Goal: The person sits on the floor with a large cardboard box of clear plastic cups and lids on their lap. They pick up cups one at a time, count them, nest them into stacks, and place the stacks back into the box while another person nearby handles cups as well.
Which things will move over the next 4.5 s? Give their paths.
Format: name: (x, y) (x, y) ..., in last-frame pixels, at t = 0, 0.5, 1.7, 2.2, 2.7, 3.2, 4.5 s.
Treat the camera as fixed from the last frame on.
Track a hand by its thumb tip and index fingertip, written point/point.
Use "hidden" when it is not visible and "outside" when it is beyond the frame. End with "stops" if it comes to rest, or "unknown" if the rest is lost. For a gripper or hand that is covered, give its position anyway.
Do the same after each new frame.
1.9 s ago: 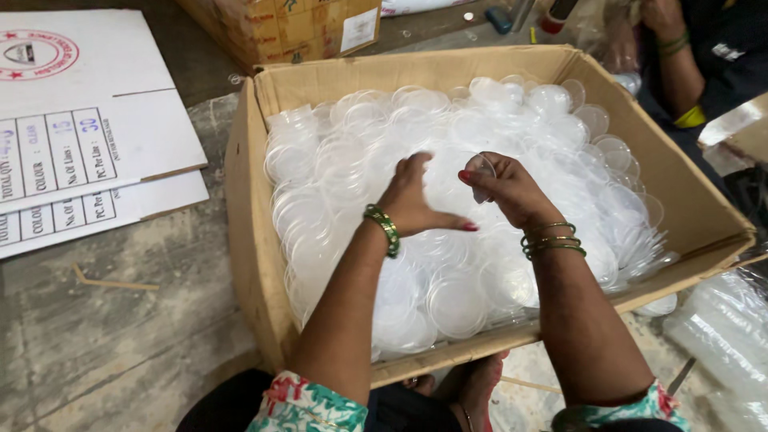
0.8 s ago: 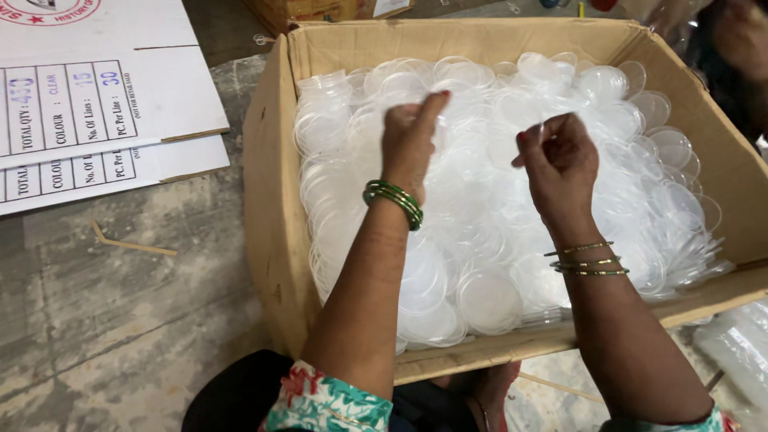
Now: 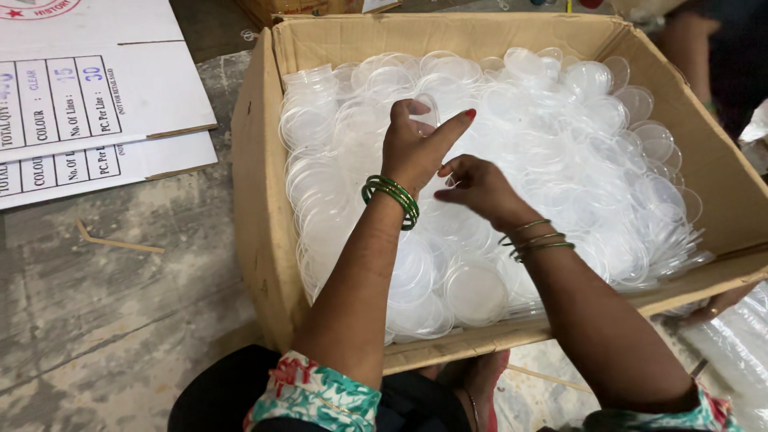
stack of clear plastic lids: (421, 118) (426, 122) (445, 129) (447, 121) (432, 120) (459, 143) (434, 113)
left hand: (469, 115)/(424, 110) (473, 127)/(422, 115) (502, 130)/(450, 121) (504, 121)/(445, 112) (490, 115)/(433, 108) (510, 132)/(478, 132) (489, 113)/(427, 101)
right hand: (440, 195)/(444, 177) (545, 138)/(576, 105) (489, 239)/(492, 193) (507, 163)/(507, 141) (463, 190)/(463, 177) (509, 130)/(507, 99) (504, 171)/(495, 174)

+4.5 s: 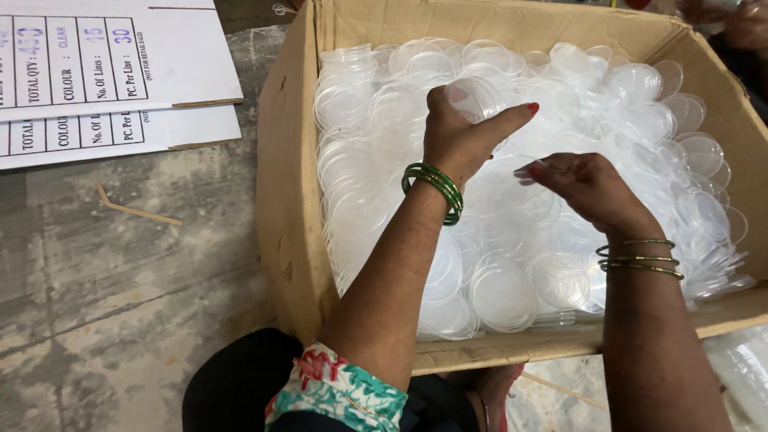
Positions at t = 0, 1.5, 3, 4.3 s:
stack of clear plastic lids: (472, 106) (466, 107) (482, 136) (438, 103)
left hand: (533, 110)/(464, 92) (524, 110)/(457, 94) (529, 130)/(510, 130) (487, 97)/(438, 89)
right hand: (536, 172)/(525, 175) (473, 239)/(488, 182) (531, 190)/(539, 123) (470, 236)/(476, 180)

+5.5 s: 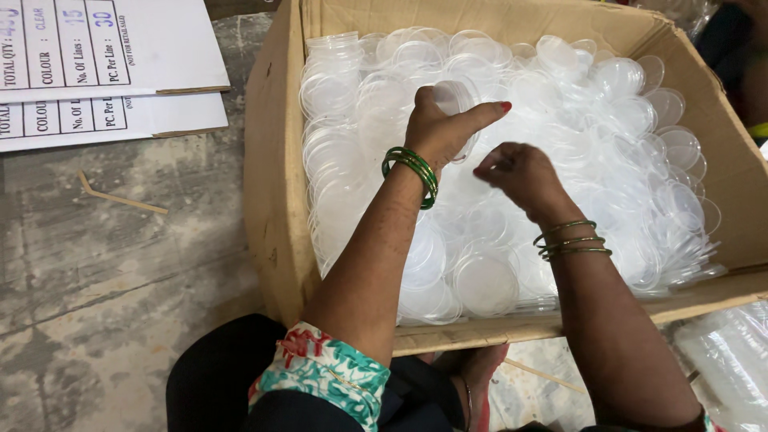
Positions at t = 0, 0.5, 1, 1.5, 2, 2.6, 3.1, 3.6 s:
stack of clear plastic lids: (454, 110) (450, 108) (449, 109) (456, 113) (501, 151) (454, 114) (455, 103) (464, 123)
clear round plastic lid: hidden hidden hidden (572, 124) (530, 156) hidden hidden hidden
left hand: (503, 107)/(440, 95) (500, 107)/(437, 95) (498, 109)/(436, 96) (507, 110)/(445, 98) (527, 118)/(532, 128) (487, 87)/(477, 88) (485, 79)/(470, 76) (502, 104)/(473, 95)
right hand: (476, 178)/(485, 179) (470, 177)/(474, 160) (479, 166)/(490, 153) (590, 117)/(599, 106) (548, 138)/(546, 114) (473, 213)/(481, 150) (483, 173)/(483, 167) (598, 102)/(582, 122)

